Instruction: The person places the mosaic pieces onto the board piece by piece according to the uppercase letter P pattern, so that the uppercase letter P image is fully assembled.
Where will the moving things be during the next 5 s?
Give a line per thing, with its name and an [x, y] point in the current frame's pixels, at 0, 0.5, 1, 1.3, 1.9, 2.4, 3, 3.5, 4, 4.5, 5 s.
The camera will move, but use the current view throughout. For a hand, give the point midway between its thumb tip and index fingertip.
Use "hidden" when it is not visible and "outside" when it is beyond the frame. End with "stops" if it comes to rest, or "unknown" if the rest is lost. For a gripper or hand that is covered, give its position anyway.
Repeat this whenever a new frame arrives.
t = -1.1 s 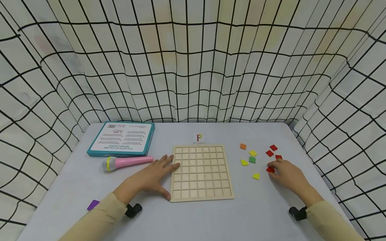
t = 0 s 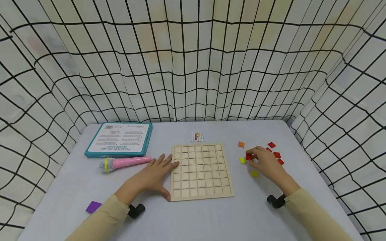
red square tile: [249, 157] [237, 154] [225, 154] [216, 154] [204, 152] [200, 154] [197, 154] stops
right hand: [239, 158] [229, 155] [215, 155] [208, 155] [196, 153] [193, 154] [189, 154] [190, 153] [202, 153] [217, 155] [234, 158]

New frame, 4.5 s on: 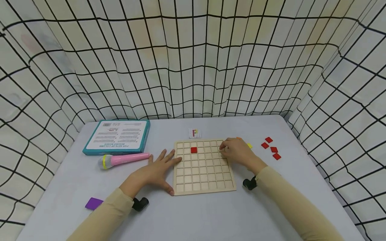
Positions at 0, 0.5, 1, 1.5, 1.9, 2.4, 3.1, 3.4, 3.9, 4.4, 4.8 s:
red square tile: [274, 149] [274, 149] [274, 149] [274, 149] [274, 149] [271, 151] [260, 148] [252, 145] [240, 146] [232, 149] [225, 149]
right hand: [214, 151] [232, 154] [246, 153] [258, 151] [264, 150] [263, 149] [253, 146] [246, 144] [236, 145] [228, 148] [220, 148]

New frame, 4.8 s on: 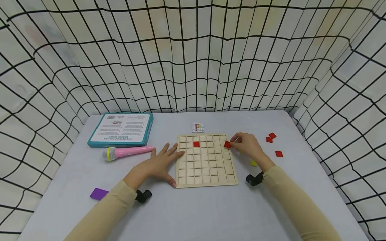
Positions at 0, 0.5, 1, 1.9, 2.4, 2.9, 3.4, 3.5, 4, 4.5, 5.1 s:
red square tile: [227, 145] [218, 143] [211, 144] [199, 147] [197, 149] stops
right hand: [223, 143] [213, 141] [206, 142] [193, 144] [192, 146] [192, 148] [197, 146] [198, 146] [209, 147] [220, 147] [237, 149]

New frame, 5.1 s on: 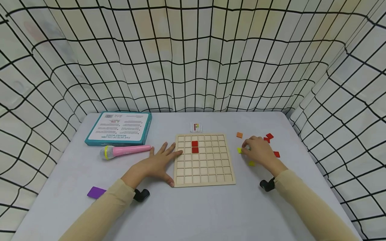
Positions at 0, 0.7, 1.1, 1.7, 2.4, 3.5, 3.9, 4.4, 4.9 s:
red square tile: [277, 154] hidden hidden [276, 153] [262, 148] [230, 146] [218, 148] [210, 149] [202, 154]
right hand: [235, 149] [253, 151] [259, 153] [266, 153] [253, 149] [222, 148] [211, 149] [203, 150] [195, 154]

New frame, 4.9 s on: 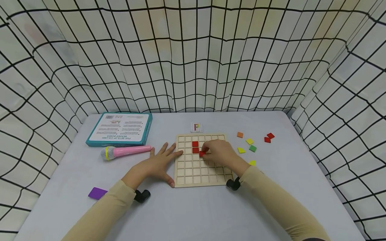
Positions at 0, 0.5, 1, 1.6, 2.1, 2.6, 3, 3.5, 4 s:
right hand: [195, 154] [193, 156] [191, 157] [187, 157] [189, 159] [190, 160] [193, 157] [201, 151] [214, 146]

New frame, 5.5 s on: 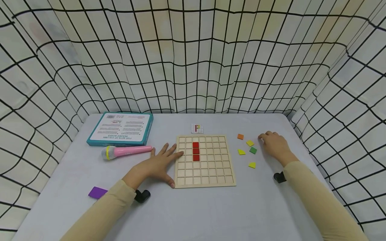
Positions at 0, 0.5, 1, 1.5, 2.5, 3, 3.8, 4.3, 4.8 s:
red square tile: hidden [268, 142] [270, 146] [261, 146] [239, 152] [228, 156] [211, 160] [202, 161] [197, 164]
right hand: [253, 140] [260, 142] [261, 143] [254, 144] [233, 149] [222, 152] [206, 155] [196, 157] [190, 160]

